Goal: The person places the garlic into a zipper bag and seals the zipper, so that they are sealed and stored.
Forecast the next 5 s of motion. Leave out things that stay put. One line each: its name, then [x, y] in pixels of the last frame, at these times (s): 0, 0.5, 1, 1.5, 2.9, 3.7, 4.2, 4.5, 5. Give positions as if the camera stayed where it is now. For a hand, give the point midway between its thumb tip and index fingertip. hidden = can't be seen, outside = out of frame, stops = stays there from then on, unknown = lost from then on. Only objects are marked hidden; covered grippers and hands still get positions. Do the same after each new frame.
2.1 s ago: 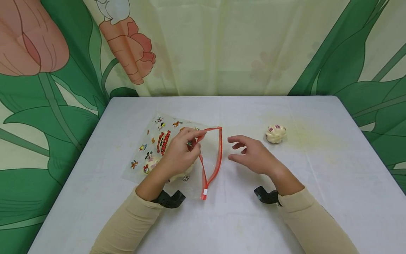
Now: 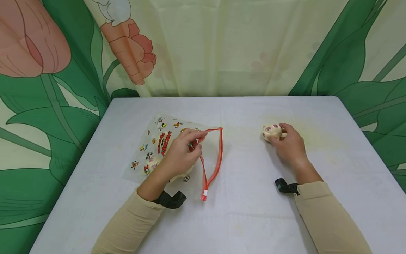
white garlic bulb with purple marks: [272, 133] [270, 132] [265, 136] [260, 135] [225, 146] [205, 152] hidden hidden hidden
right hand: [279, 130] [279, 131] [278, 133] [273, 133] [237, 149] [213, 155] [206, 157] [203, 157] [202, 158]

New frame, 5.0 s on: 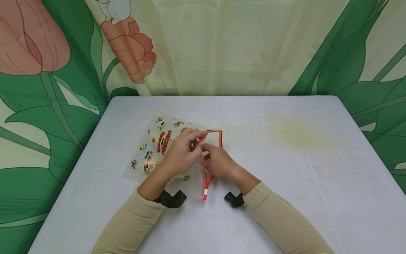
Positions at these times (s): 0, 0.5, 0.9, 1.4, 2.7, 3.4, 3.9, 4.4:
left hand: [206, 140] [206, 140] [208, 140] [209, 140] [204, 141] [205, 145] [206, 148] [206, 151]
right hand: [201, 157] [201, 158] [206, 156] [211, 157] [209, 162] [211, 157] [213, 154] [216, 151]

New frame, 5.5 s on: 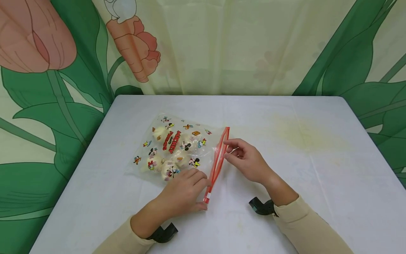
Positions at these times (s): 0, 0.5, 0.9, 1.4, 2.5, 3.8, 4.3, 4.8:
clear cartoon-printed bag with red zipper: [181, 154] [179, 151] [176, 147] [176, 147] [180, 149] [187, 148] [191, 146] [194, 143]
white garlic bulb with purple marks: [188, 145] [186, 139] [180, 136] [180, 135] [190, 140] [197, 143] [202, 143] [206, 142]
left hand: [211, 197] [207, 190] [202, 183] [203, 181] [201, 184] [195, 178] [187, 172] [180, 167]
right hand: [227, 151] [222, 159] [209, 179] [206, 179] [217, 166] [229, 155] [237, 151] [247, 148]

